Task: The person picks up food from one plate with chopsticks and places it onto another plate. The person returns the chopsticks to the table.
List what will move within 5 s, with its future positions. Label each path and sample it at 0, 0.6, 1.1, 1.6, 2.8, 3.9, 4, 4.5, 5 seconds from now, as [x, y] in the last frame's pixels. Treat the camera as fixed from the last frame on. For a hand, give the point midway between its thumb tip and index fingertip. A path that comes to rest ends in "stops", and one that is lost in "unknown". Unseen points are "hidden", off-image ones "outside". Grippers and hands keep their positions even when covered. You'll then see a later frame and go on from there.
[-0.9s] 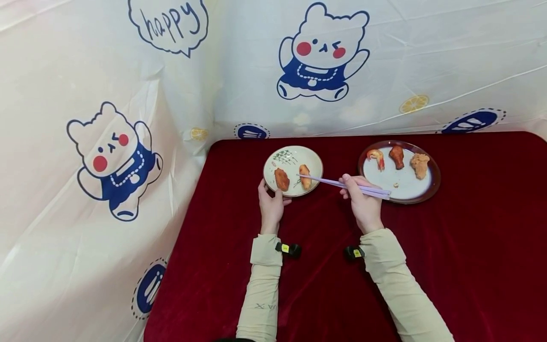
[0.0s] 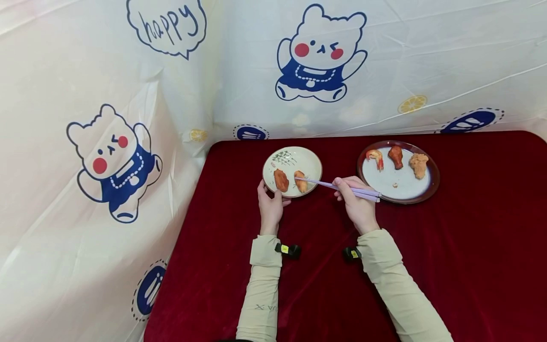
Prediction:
purple chopsticks: [338, 187] [341, 186] [342, 188] [341, 188] [340, 187] [355, 182] [356, 182] [365, 179] [372, 177]
right hand: [327, 181] [331, 180] [330, 182] [328, 182] [328, 182] [345, 173] [347, 173] [356, 169] [363, 167]

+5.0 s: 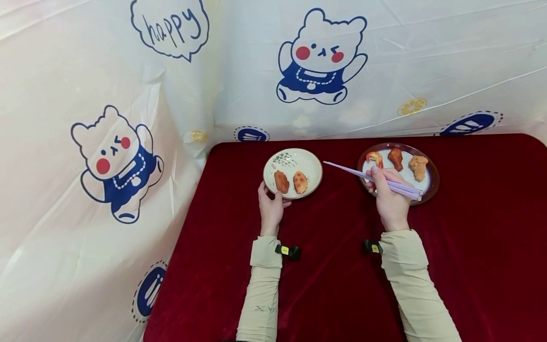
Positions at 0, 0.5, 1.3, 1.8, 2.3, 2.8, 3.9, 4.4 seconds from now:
purple chopsticks: [373, 179] [380, 177] [415, 175] [413, 175] [409, 175] stops
right hand: [364, 168] [371, 167] [404, 163] [404, 164] [401, 167] stops

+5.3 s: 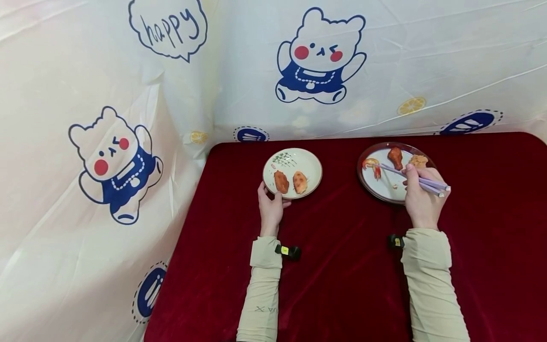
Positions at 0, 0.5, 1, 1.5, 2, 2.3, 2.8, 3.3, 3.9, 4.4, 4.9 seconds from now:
purple chopsticks: [410, 177] [407, 177] [402, 177] [401, 177] [407, 177] [408, 176] [408, 175] [407, 175] [401, 175] [396, 176] [392, 176]
orange shrimp: [373, 164] [373, 165] [371, 163] [370, 163] [372, 160] [373, 158] [371, 156] [370, 155] [364, 156] [358, 155] [354, 156]
right hand: [402, 168] [399, 168] [391, 169] [392, 168] [397, 166] [399, 166] [398, 165] [398, 165] [391, 165] [386, 166] [382, 168]

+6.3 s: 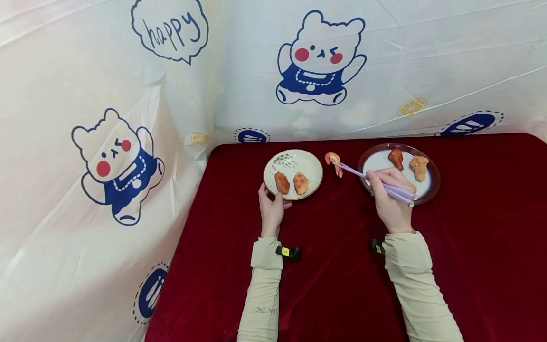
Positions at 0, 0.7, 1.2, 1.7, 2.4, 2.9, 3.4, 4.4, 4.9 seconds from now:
purple chopsticks: [373, 180] [366, 181] [356, 184] [350, 186] [340, 189] [336, 193] stops
orange shrimp: [334, 161] [328, 162] [319, 167] [313, 168] [307, 174] stops
right hand: [361, 175] [353, 177] [342, 181] [337, 184] [327, 188] [320, 190] stops

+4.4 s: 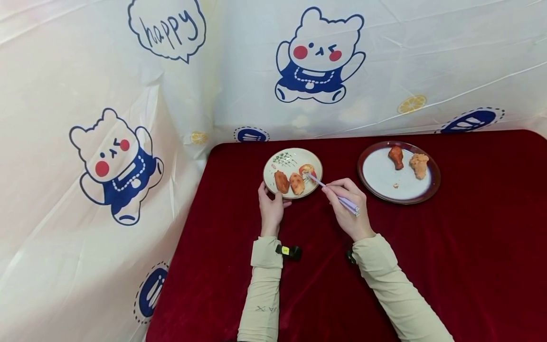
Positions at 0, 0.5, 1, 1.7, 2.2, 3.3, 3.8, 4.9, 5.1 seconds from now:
purple chopsticks: [332, 193] [333, 192] [335, 191] [353, 184] [385, 174] [426, 173] [425, 174] [418, 174] [423, 173]
right hand: [316, 191] [316, 190] [319, 188] [339, 179] [372, 166] [415, 162] stops

